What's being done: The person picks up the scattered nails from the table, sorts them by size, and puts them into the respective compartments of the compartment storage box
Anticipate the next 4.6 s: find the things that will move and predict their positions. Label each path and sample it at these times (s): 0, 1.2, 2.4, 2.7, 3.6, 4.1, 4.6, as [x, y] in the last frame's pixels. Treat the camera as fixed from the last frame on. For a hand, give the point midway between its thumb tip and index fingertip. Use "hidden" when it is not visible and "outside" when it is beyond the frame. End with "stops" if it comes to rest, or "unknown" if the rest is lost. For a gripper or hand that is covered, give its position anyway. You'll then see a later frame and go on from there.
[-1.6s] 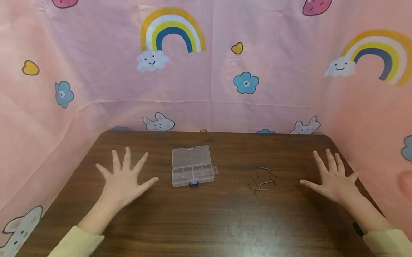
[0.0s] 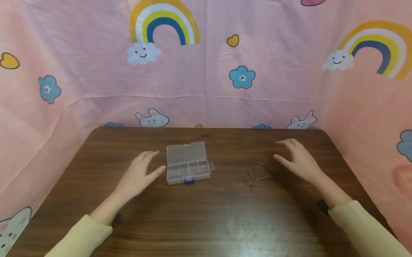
metal nail: [261, 163] [259, 162] [259, 159] [250, 156] [212, 154] [201, 161] [200, 163]
left hand: [155, 159] [163, 166] [164, 168] stops
right hand: [269, 149] [256, 163] [255, 161] [247, 158] [210, 155] [200, 162] [198, 163]

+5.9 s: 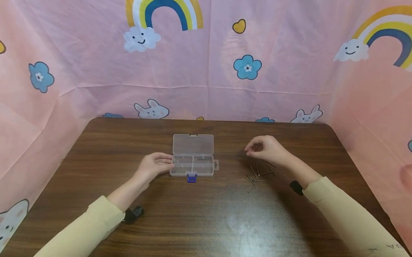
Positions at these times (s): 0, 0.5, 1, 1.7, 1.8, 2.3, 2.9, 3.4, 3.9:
metal nail: [267, 162] [267, 162] [267, 162] [267, 161] [267, 161] [264, 157] [247, 150] [229, 149] [210, 153]
right hand: [240, 152] [259, 157] [264, 163] [265, 164] [265, 164] [262, 160] [244, 152] [226, 150] [209, 154]

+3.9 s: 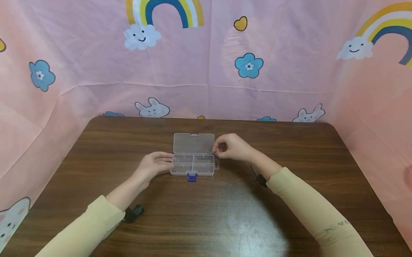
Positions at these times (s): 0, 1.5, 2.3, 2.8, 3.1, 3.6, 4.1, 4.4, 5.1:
metal nail: [210, 152] [203, 158] hidden hidden hidden hidden hidden hidden hidden
right hand: [209, 153] [204, 154] [233, 150] [252, 155] [260, 161] [261, 170] [260, 173] [259, 174] [260, 168]

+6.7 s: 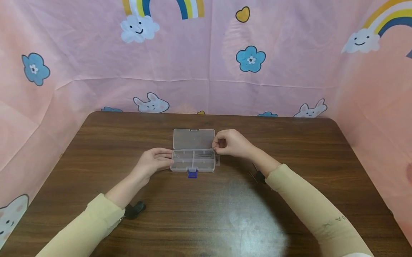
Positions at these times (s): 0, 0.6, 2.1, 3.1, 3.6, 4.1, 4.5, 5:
metal nail: [212, 148] [202, 151] hidden hidden hidden hidden hidden hidden
right hand: [208, 148] [198, 151] [207, 148] [249, 149] [265, 156] [268, 162] [266, 166] [267, 165]

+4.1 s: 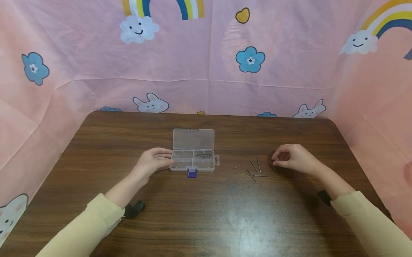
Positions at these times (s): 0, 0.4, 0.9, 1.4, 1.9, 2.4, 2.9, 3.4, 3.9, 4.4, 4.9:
metal nail: [272, 166] [272, 165] [271, 164] [268, 163] [257, 156] [240, 151] [225, 149] [208, 150] [202, 152] stops
right hand: [267, 162] [266, 166] [266, 165] [265, 164] [254, 157] [237, 152] [221, 150] [207, 150] [199, 152] stops

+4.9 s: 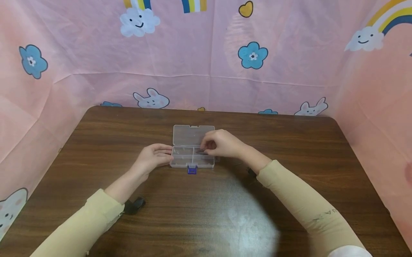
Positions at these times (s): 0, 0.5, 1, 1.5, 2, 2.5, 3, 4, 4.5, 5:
metal nail: [259, 163] [259, 163] [259, 163] [259, 163] [259, 163] [259, 163] [257, 164] [248, 153] [229, 149] [209, 147]
right hand: [198, 150] [215, 147] [235, 148] [247, 154] [251, 157] [251, 159] [253, 160] [247, 152] [228, 149] [209, 147]

